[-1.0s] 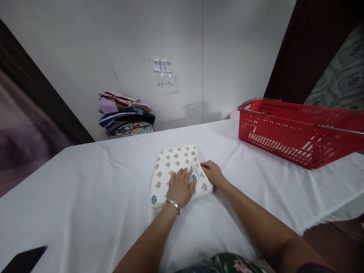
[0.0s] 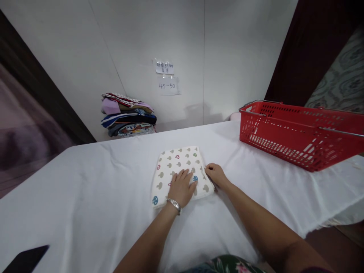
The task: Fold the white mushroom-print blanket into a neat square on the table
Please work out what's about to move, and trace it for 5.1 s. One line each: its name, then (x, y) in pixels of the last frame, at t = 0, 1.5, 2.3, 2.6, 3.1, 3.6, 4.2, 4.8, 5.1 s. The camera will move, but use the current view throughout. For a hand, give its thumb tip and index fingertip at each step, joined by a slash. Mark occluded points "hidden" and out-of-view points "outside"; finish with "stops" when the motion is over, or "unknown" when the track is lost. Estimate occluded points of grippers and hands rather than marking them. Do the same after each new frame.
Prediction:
left hand: (195, 181)/(193, 174) (191, 181)/(188, 173) (191, 182)/(188, 173) (191, 182)/(188, 173) (190, 182)/(187, 175) (203, 197)/(202, 182) (186, 201)/(195, 187) (153, 205)/(164, 187) (153, 208)/(163, 188)
right hand: (206, 170)/(205, 173) (197, 149)/(198, 151) (202, 149)/(200, 151) (195, 172)/(193, 164) (209, 172)/(208, 170) (212, 186)/(218, 191) (207, 187)/(215, 191) (206, 190)/(214, 192) (208, 186)/(213, 189)

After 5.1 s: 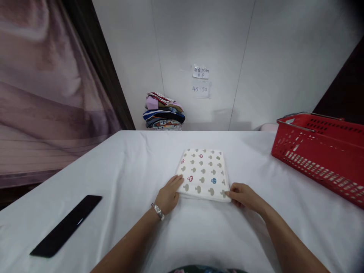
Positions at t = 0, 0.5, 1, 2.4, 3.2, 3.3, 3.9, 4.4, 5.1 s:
white mushroom-print blanket: (202, 174) (202, 173) (201, 172) (199, 171) (196, 165) (196, 165) (195, 165) (189, 173) (188, 173)
left hand: (173, 194)/(184, 179) (188, 180)/(186, 169) (188, 159)/(185, 160) (189, 166)/(181, 162) (202, 190)/(203, 177) (204, 199)/(206, 181) (198, 190)/(209, 182) (167, 206)/(184, 196) (187, 198)/(186, 199)
right hand: (227, 191)/(232, 196) (212, 206)/(205, 188) (213, 205)/(205, 187) (214, 201)/(204, 186) (216, 193)/(207, 183) (219, 188)/(212, 180) (225, 180)/(222, 175) (228, 172)/(226, 173) (220, 169)/(223, 174)

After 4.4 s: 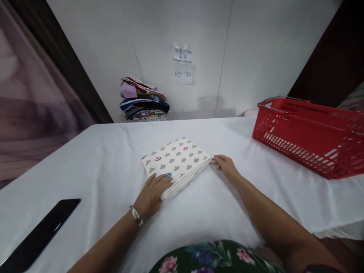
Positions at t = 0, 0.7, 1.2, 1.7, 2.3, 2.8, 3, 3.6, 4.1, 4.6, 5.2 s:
white mushroom-print blanket: (177, 163) (176, 163) (175, 163) (181, 163) (185, 161) (184, 161) (185, 162) (186, 161) (186, 161) (181, 162) (186, 160)
left hand: (156, 197)/(173, 185) (176, 187)/(176, 188) (168, 186)/(170, 184) (161, 172)/(152, 164) (162, 171)/(156, 165) (163, 171)/(158, 165) (164, 173)/(157, 165) (168, 179)/(162, 168) (168, 178)/(162, 169) (167, 176)/(161, 167) (165, 169)/(160, 168)
right hand: (215, 158)/(213, 158) (207, 156)/(210, 160) (207, 157)/(207, 158) (207, 156)/(207, 154) (194, 169)/(192, 159) (176, 169)/(175, 160) (163, 161)/(162, 153) (161, 161)/(161, 153) (157, 160)/(158, 152) (192, 157)/(192, 150) (201, 155)/(207, 146)

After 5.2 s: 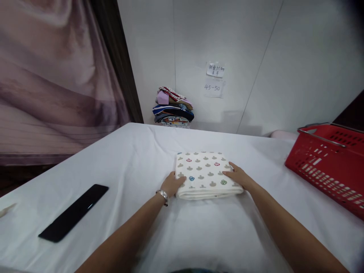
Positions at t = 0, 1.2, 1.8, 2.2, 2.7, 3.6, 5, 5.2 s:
white mushroom-print blanket: (206, 173) (205, 156) stops
left hand: (185, 178)/(179, 175) (186, 158)/(180, 155) (196, 167)/(198, 166) (196, 166)/(198, 167) (196, 166)/(197, 167) (196, 168)/(196, 169) (197, 169)/(195, 172) (194, 168)/(191, 171)
right hand: (223, 171)/(229, 162) (226, 159)/(231, 154) (219, 168)/(215, 167) (221, 167)/(216, 167) (221, 167)/(217, 169) (220, 170)/(215, 170) (222, 169)/(218, 172) (222, 170)/(217, 172)

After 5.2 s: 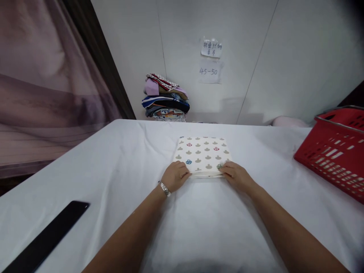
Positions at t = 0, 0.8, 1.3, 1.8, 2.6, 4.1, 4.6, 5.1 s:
white mushroom-print blanket: (202, 155) (201, 156) (202, 157) (202, 156) (202, 156) (209, 165) stops
left hand: (192, 172)/(188, 175) (186, 169)/(190, 161) (186, 171)/(190, 161) (185, 172)/(190, 161) (185, 170)/(189, 161) (201, 186)/(203, 173) (192, 184)/(203, 173) (190, 182)/(203, 168)
right hand: (224, 172)/(219, 174) (214, 166)/(212, 167) (195, 168)/(194, 157) (177, 149)/(178, 143) (217, 155)/(219, 149) (233, 176)/(235, 161) (231, 189)/(217, 176) (237, 187)/(222, 173)

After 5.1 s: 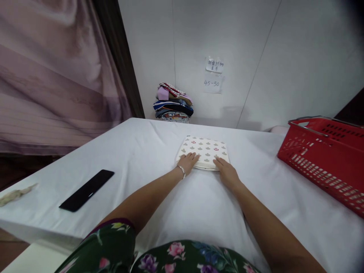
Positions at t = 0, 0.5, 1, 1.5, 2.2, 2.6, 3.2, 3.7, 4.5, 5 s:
white mushroom-print blanket: (204, 152) (204, 153) (204, 153) (200, 153) (215, 150) (193, 159) (202, 161) (207, 157) stops
left hand: (188, 166)/(199, 156) (187, 168)/(195, 159) (186, 168)/(189, 159) (200, 170)/(202, 155) (203, 158)/(203, 150) (178, 165)/(178, 164) (193, 170)/(194, 172) (199, 165)/(201, 166) (203, 165)/(206, 167) (201, 166)/(205, 169)
right hand: (224, 171)/(214, 161) (219, 172)/(209, 162) (222, 173)/(210, 163) (222, 160)/(213, 156) (211, 119)/(202, 120) (193, 154)/(190, 147) (218, 152)/(220, 143) (222, 168)/(220, 168) (222, 173)/(219, 172) (224, 176)/(219, 175)

